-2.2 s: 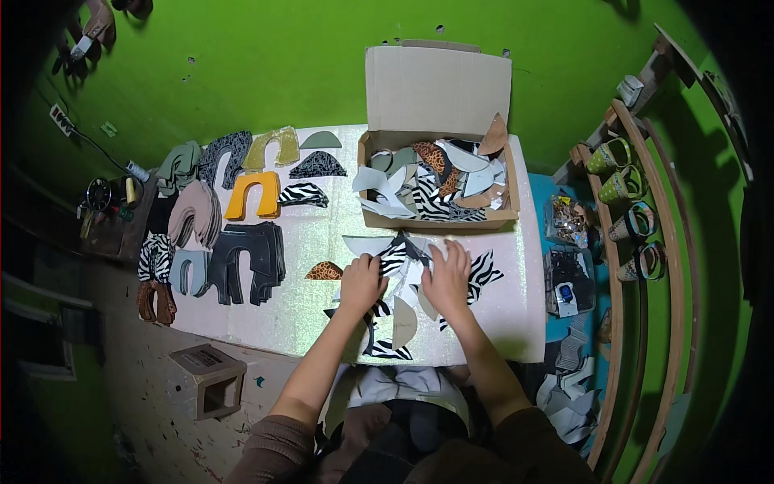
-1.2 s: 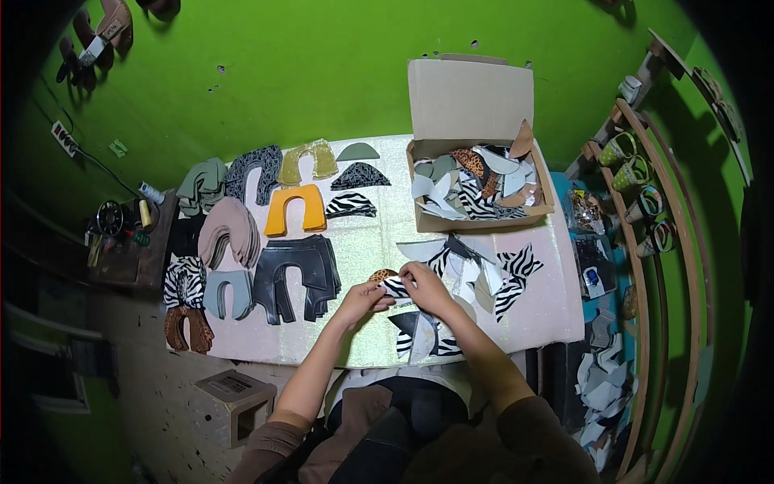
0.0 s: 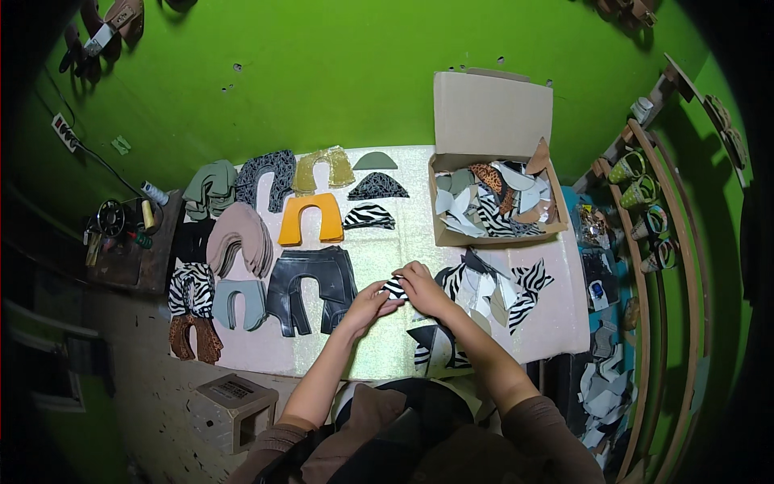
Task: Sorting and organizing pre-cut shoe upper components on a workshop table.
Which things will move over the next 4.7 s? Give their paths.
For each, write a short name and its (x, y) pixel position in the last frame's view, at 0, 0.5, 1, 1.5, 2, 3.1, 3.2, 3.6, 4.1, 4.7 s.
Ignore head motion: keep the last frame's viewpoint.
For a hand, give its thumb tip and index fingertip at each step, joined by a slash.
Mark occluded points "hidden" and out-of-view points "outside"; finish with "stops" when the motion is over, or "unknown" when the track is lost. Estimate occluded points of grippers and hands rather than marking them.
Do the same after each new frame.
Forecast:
zebra-print half-moon piece: (394, 288) (368, 225) (366, 211) (368, 216) stops
left hand: (387, 291)/(393, 284) (362, 240)/(358, 225) (362, 229)/(357, 206) (363, 237)/(360, 211) (363, 239)/(364, 209) (364, 255)/(370, 228) (374, 270)/(383, 244) (415, 299)/(422, 279) (433, 301)/(427, 281) (400, 305)/(397, 296)
right hand: (400, 284)/(396, 272) (381, 244)/(377, 217) (379, 225)/(372, 202) (378, 238)/(371, 211) (379, 241)/(371, 211) (391, 269)/(378, 255) (410, 279)/(399, 271) (450, 285)/(441, 277) (461, 281)/(457, 277) (435, 325)/(444, 305)

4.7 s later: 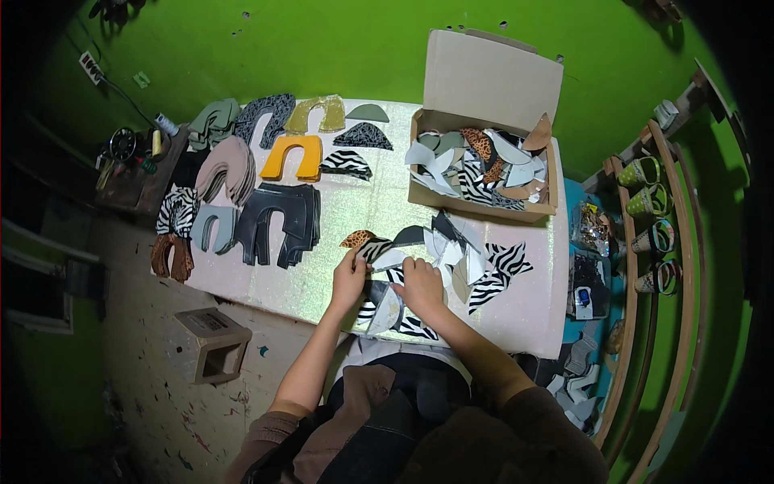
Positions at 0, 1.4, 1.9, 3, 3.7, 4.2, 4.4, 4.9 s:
zebra-print half-moon piece: (373, 249) (367, 241) (364, 232) (348, 168) (349, 168) (349, 170) (345, 168) (346, 165)
left hand: (362, 257)/(362, 248) (349, 242)/(360, 236) (352, 238)/(356, 228) (336, 165)/(338, 159) (342, 186)/(345, 162) (342, 188)/(351, 160) (343, 185)/(348, 154) (347, 198)/(344, 166)
right hand: (395, 287)/(408, 267) (377, 248)/(379, 242) (380, 239)/(395, 230) (364, 173)/(371, 162) (355, 190)/(355, 155) (354, 188)/(354, 158) (349, 186)/(353, 154) (355, 195)/(359, 169)

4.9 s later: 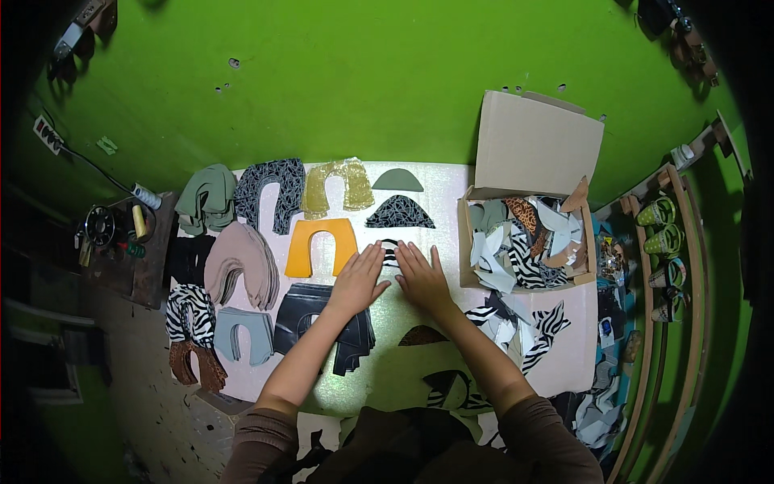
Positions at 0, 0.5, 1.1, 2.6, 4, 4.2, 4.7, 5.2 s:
zebra-print half-moon piece: hidden hidden hidden (423, 340) (396, 333) (396, 331) (402, 338) (399, 347)
zebra-print half-moon piece: hidden hidden hidden hidden (443, 325) (447, 324) (432, 335) (407, 338)
black half-moon piece: hidden hidden (441, 372) (455, 356) hidden hidden hidden hidden
left hand: (390, 284)/(382, 248) (387, 299)/(394, 269) (435, 389)/(439, 359) (415, 350)/(418, 346) (385, 337)/(393, 327) (386, 335)/(394, 327) (388, 323)/(411, 328) (394, 320)/(414, 327)
right hand: (397, 278)/(399, 250) (408, 292)/(405, 265) (444, 376)/(450, 349) (459, 357)/(461, 335) (447, 333)/(452, 313) (450, 330)/(454, 313) (449, 332)/(437, 313) (418, 338)/(398, 318)

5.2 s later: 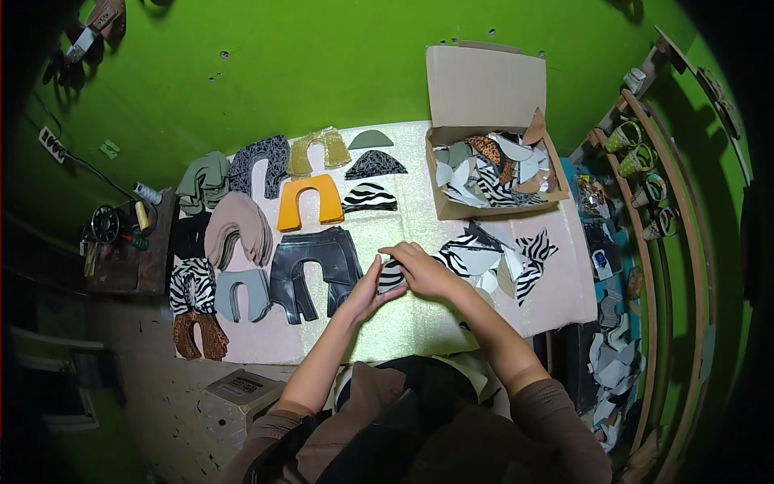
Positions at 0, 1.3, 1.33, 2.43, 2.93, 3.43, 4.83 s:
zebra-print half-moon piece: (393, 271) (370, 199) stops
left hand: (378, 256)/(400, 265) (367, 220)/(358, 179) (367, 220)/(359, 179) (364, 223)/(357, 185) (373, 234)/(361, 207) (375, 239)/(370, 213) (495, 286)/(490, 267)
right hand: (404, 271)/(381, 251) (376, 211)/(373, 180) (377, 213)/(372, 181) (381, 220)/(381, 180) (382, 231)/(381, 201) (401, 234)/(390, 214) (522, 261)/(514, 241)

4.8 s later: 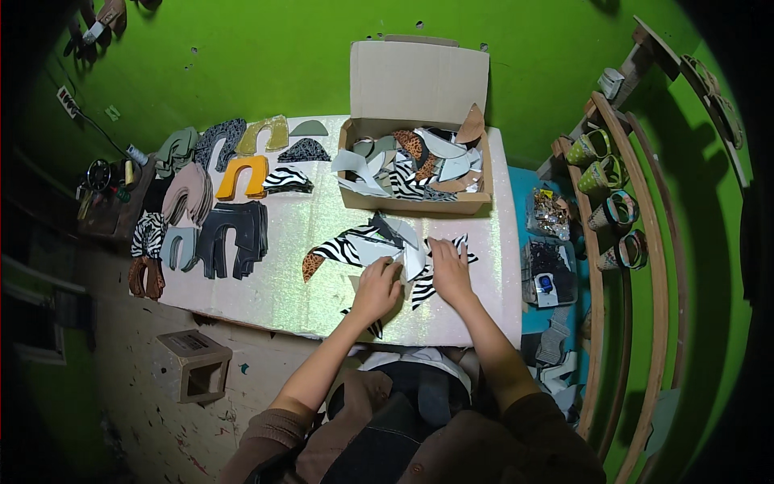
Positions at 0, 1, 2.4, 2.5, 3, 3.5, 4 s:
zebra-print half-moon piece: (450, 252) (416, 257) (371, 268) (363, 262) (303, 233) (276, 171) (280, 172)
left hand: (397, 283)/(396, 263) (391, 272)/(397, 270) (363, 275)/(369, 272) (355, 271)/(360, 269) (301, 246)/(305, 247) (288, 197)/(281, 174) (292, 203)/(289, 165)
right hand: (440, 265)/(431, 242) (440, 267)/(444, 255) (382, 282)/(363, 258) (374, 279)/(360, 250) (325, 251)/(317, 225) (300, 191)/(297, 168) (304, 201)/(294, 163)

